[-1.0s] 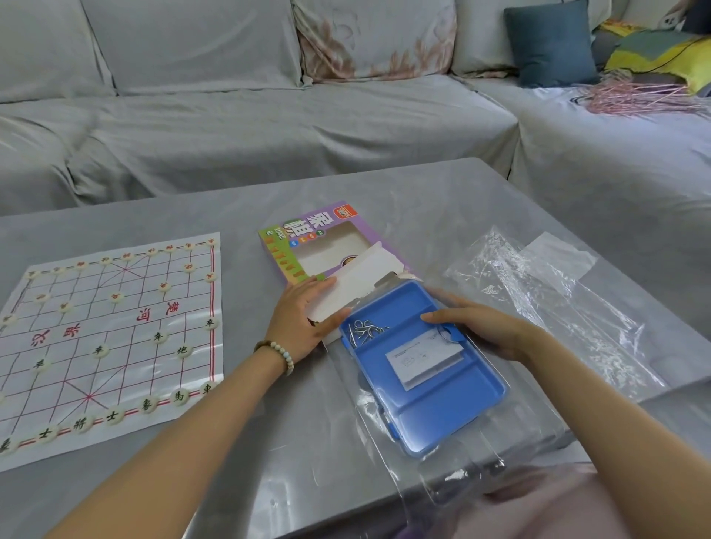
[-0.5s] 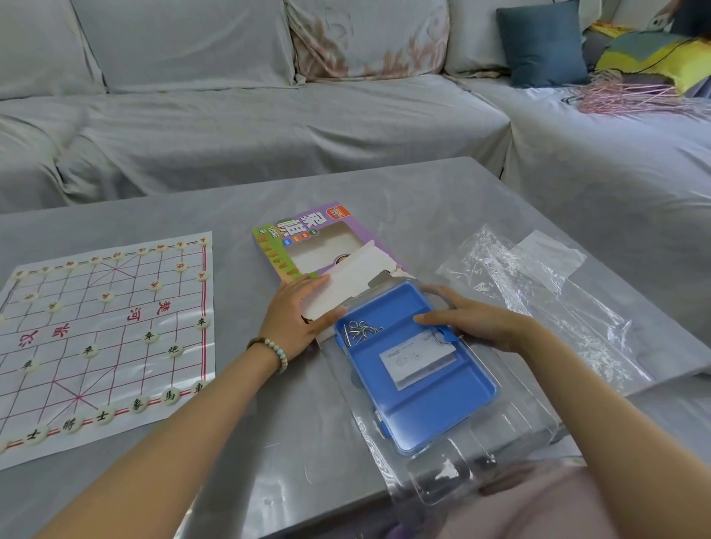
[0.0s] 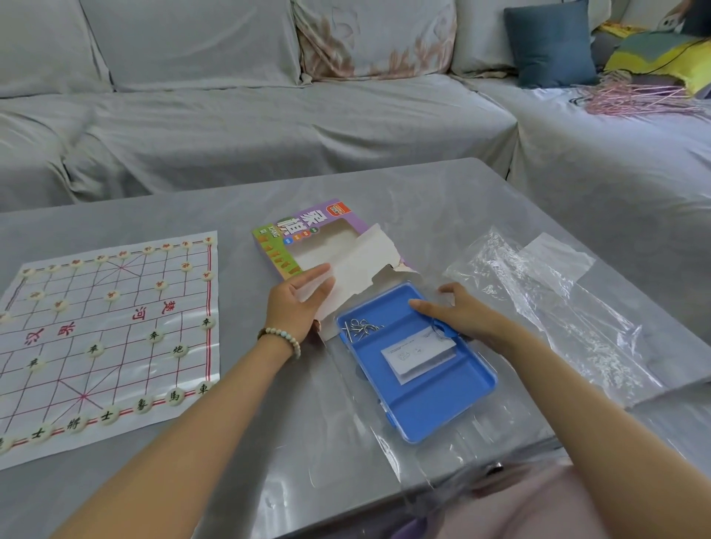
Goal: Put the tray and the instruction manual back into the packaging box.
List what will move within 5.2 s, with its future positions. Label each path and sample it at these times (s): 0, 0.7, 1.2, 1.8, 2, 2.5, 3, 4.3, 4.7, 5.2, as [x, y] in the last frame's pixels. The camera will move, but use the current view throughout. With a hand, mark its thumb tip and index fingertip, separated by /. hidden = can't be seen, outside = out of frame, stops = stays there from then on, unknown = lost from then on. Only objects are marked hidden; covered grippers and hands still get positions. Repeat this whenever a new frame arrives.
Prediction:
purple chess packaging box: [324, 256] [340, 249] [319, 220] [305, 218] [300, 238] [306, 238] [300, 239] [370, 216] [342, 268] [345, 237]
blue and clear plastic tray with manual: [416, 362] [381, 326] [322, 259] hidden hidden hidden hidden hidden [318, 261] [335, 227]
left hand: [332, 276]/[326, 261] [319, 268]/[309, 249] [271, 209]/[267, 192] [206, 108]/[230, 138] [201, 131]/[223, 156] [210, 146]/[210, 113] [207, 138]/[218, 137] [338, 228]/[339, 207] [319, 299]/[283, 262] [323, 255]/[281, 229]
right hand: [410, 298]/[436, 288] [403, 283]/[413, 271] [404, 232]/[392, 200] [338, 106]/[347, 94] [340, 109]/[355, 116] [379, 135]/[357, 109] [365, 107]/[355, 125] [349, 184]/[348, 191] [394, 254]/[392, 255] [378, 247]/[373, 228]

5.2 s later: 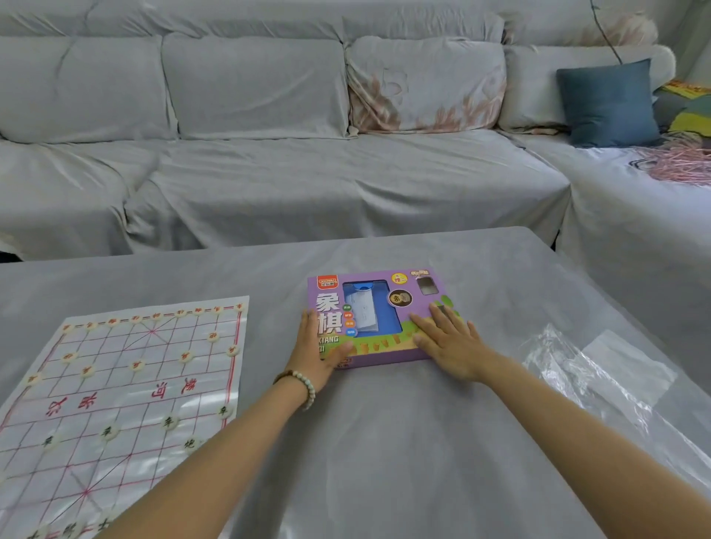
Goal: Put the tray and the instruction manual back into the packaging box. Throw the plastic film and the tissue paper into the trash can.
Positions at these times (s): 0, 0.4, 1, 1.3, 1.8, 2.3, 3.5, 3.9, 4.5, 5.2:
purple chess packaging box: [380, 317] [457, 267] [472, 261] [472, 261] [472, 261] [472, 261] [472, 261] [472, 261] hidden hidden
blue and clear plastic tray with manual: [370, 308] [452, 260] [465, 254] [465, 254] [465, 254] [465, 254] [465, 254] [465, 254] hidden hidden
clear plastic film: [617, 411] [617, 411] [617, 411] [601, 447] [508, 355] [461, 368] [230, 372] outside hidden outside
white tissue paper: [625, 372] [625, 372] [625, 372] [625, 372] [625, 372] [625, 372] [256, 379] outside hidden hidden
left hand: [355, 341]/[314, 304] [438, 278]/[405, 254] [492, 305]/[472, 287] [557, 410]/[531, 385] [516, 313]/[488, 321] [483, 349]/[473, 360] [269, 352]/[269, 349] unknown
right hand: [415, 334]/[411, 310] [491, 280]/[489, 262] [612, 337]/[594, 315] [636, 449]/[612, 424] [614, 403]/[558, 369] [527, 360]/[459, 359] [255, 445]/[258, 422] outside outside outside

